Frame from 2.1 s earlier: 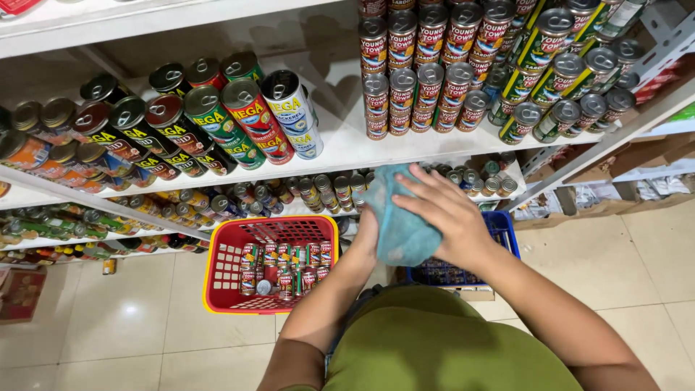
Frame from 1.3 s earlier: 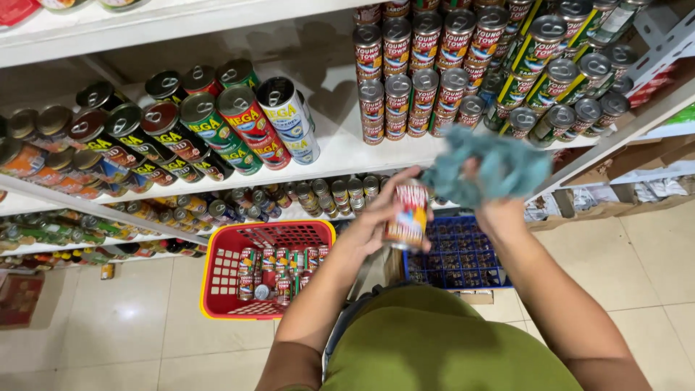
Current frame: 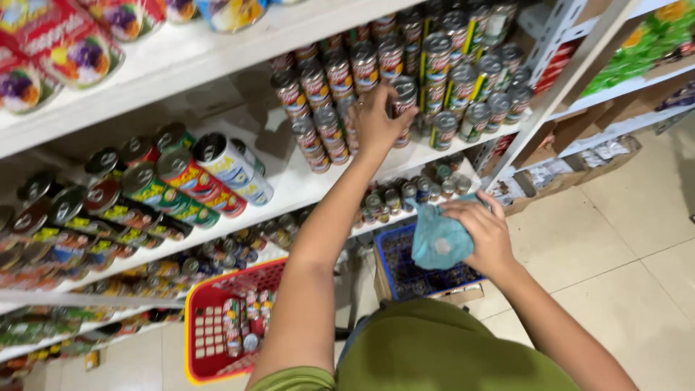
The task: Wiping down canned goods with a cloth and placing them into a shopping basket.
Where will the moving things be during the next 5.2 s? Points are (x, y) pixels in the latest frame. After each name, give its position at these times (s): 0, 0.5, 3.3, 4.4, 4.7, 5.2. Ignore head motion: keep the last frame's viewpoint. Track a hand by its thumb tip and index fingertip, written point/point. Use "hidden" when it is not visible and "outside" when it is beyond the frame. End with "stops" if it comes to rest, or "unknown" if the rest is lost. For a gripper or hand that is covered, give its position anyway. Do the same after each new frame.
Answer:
teal cleaning cloth: (441, 236) (466, 238) (377, 276) (333, 255) (335, 259) (333, 280)
red Young's Town sardine can: (403, 99) (399, 105) hidden (379, 115) stops
red Young's Town sardine can: hidden hidden (273, 297) hidden hidden (338, 227)
left hand: (416, 113)/(393, 98) (404, 115)/(395, 100) (271, 295)/(267, 291) (329, 215)/(361, 206) (322, 217)/(360, 210) (317, 225)/(356, 219)
right hand: (432, 239)/(442, 216) (462, 241)/(469, 222) (385, 276)/(376, 257) (346, 293)/(317, 225) (342, 294)/(317, 249) (322, 306)/(318, 274)

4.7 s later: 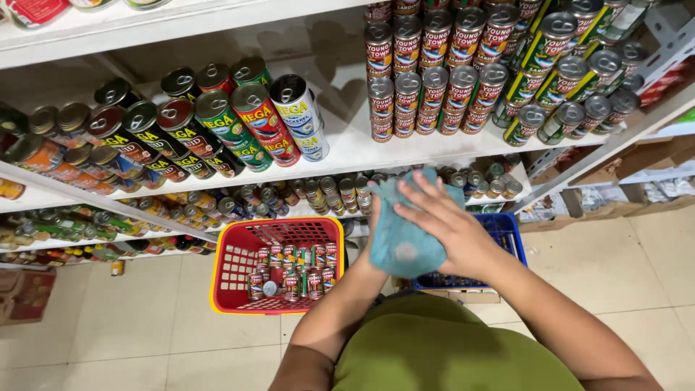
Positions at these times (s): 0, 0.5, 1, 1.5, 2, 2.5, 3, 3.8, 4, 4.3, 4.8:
teal cleaning cloth: (407, 225) (408, 244) (421, 254) (488, 198) (400, 226) (405, 238) (481, 195) (453, 235) (446, 240) (453, 246) (501, 203)
red Young's Town sardine can: hidden (406, 195) (402, 189) (408, 198) (403, 193) (397, 189) (390, 195) (408, 199) (409, 198) (408, 201) (386, 176)
left hand: (390, 182)/(426, 184) (386, 188)/(424, 191) (382, 167)/(412, 177) (386, 175)/(415, 182) (382, 181)/(410, 191) (387, 181)/(418, 193) (395, 197)/(395, 168) (428, 210)/(414, 172) (429, 208)/(418, 175) (431, 214)/(417, 177) (384, 171)/(374, 154)
right hand: (404, 261)/(393, 210) (393, 266)/(392, 235) (422, 281)/(407, 249) (463, 180)/(485, 142) (398, 239)/(381, 211) (409, 238)/(388, 230) (466, 203)/(466, 173) (451, 220)/(435, 219) (443, 219)/(426, 220) (462, 246)/(433, 232) (500, 228)/(486, 179)

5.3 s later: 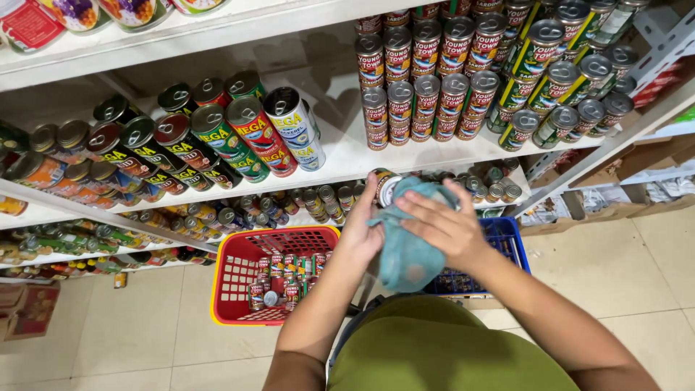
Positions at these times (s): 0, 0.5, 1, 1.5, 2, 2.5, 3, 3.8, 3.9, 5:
teal cleaning cloth: (413, 237) (410, 239) (445, 227) (451, 227) (445, 225) (419, 223) (346, 256) (325, 265) (320, 253) (377, 214)
red Young's Town sardine can: (388, 189) (390, 169) (369, 75) (375, 77) stops
left hand: (377, 178)/(396, 181) (388, 155)/(371, 151) (387, 92)/(338, 62) (390, 90)/(356, 63) (391, 90)/(355, 62) (400, 166)/(367, 130) (293, 276)/(275, 271) (265, 294)/(256, 281) (264, 289)/(253, 277) (360, 182)/(398, 187)
right hand: (409, 232)/(400, 227) (405, 230)/(400, 222) (434, 227)/(440, 207) (440, 226)/(449, 208) (435, 223)/(441, 206) (410, 222)/(415, 204) (344, 255)/(338, 243) (329, 265)/(315, 254) (323, 254)/(309, 242) (366, 248)/(361, 183)

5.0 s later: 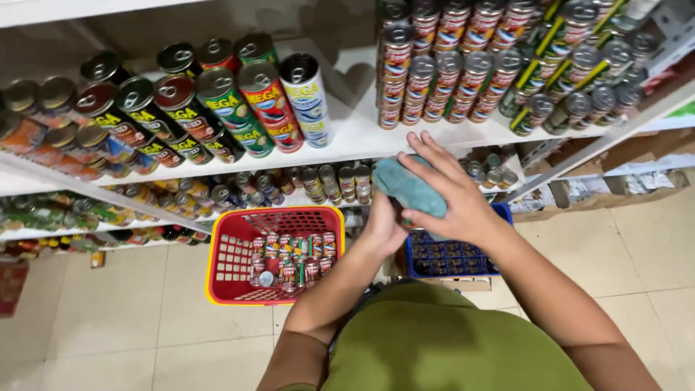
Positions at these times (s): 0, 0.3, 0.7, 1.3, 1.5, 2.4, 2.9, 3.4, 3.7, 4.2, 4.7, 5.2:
teal cleaning cloth: (410, 191) (423, 208) (434, 229) (507, 186) (421, 202) (412, 267) (442, 220) (441, 247) (435, 230) (500, 174) (437, 193) (460, 174)
red Young's Town sardine can: (400, 212) (404, 201) (410, 188) (418, 191) (414, 189) (397, 183) (415, 227) (406, 208) (407, 201) (402, 159) (414, 158) (423, 153)
left hand: (381, 160)/(417, 167) (388, 164)/(428, 170) (381, 164)/(415, 170) (412, 169)/(416, 168) (416, 172)/(430, 176) (372, 160)/(413, 163) (443, 253)/(406, 155) (430, 235)/(403, 159) (427, 226)/(415, 159) (387, 147)/(406, 145) (393, 146)/(415, 156) (414, 142)/(410, 146)
right hand: (395, 227)/(396, 158) (413, 252)/(408, 189) (425, 245)/(411, 226) (488, 200)/(513, 154) (417, 250)/(427, 158) (415, 287)/(407, 239) (421, 262)/(438, 173) (454, 281)/(431, 223) (430, 245)/(421, 205) (493, 170)/(522, 129) (432, 216)/(428, 186) (451, 187)/(475, 156)

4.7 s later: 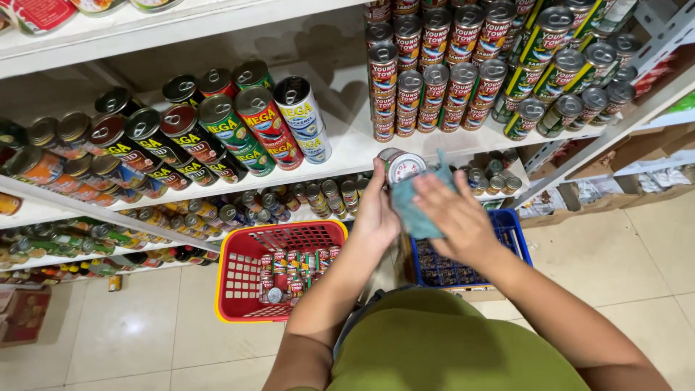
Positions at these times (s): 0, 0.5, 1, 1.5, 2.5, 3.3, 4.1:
teal cleaning cloth: (421, 202) (444, 183) (475, 201) (508, 212) (491, 198) (372, 231) (355, 234)
red Young's Town sardine can: (403, 169) (410, 165) (439, 87) (417, 58) (411, 43) hidden hidden
left hand: (380, 160)/(404, 168) (399, 154)/(397, 158) (446, 101)/(429, 82) (427, 69)/(415, 63) (422, 79)/(418, 50) (284, 280)/(278, 281) (261, 270)/(249, 266)
right hand: (419, 225)/(412, 196) (437, 195)/(456, 165) (473, 182)/(482, 179) (508, 186)/(516, 188) (486, 174)/(494, 176) (364, 220)/(368, 216) (350, 230)/(351, 224)

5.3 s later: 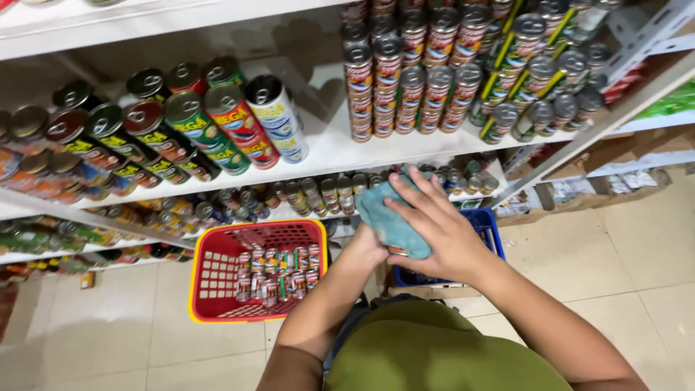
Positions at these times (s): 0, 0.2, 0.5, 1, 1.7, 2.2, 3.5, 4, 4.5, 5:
teal cleaning cloth: (393, 217) (411, 219) (426, 219) (425, 233) (484, 158) (389, 200) (406, 212) (410, 219) (443, 169) (399, 201)
red Young's Town sardine can: (393, 241) (408, 246) (417, 193) (411, 194) (394, 188) hidden (378, 221) (374, 222) (402, 203) (384, 189)
left hand: (398, 174)/(433, 184) (408, 173)/(440, 184) (415, 174)/(445, 189) (401, 167)/(420, 180) (378, 162)/(401, 166) (370, 169)/(405, 171) (376, 179)/(386, 189) (378, 184)/(386, 195) (395, 200)/(397, 158) (368, 161)/(396, 167)
right hand: (381, 260)/(384, 200) (395, 260)/(401, 208) (417, 243)/(415, 218) (422, 239)/(415, 232) (451, 171)/(491, 138) (389, 225)/(377, 191) (394, 233)/(392, 200) (397, 239)/(392, 209) (431, 175)/(444, 158) (399, 208)/(393, 180)

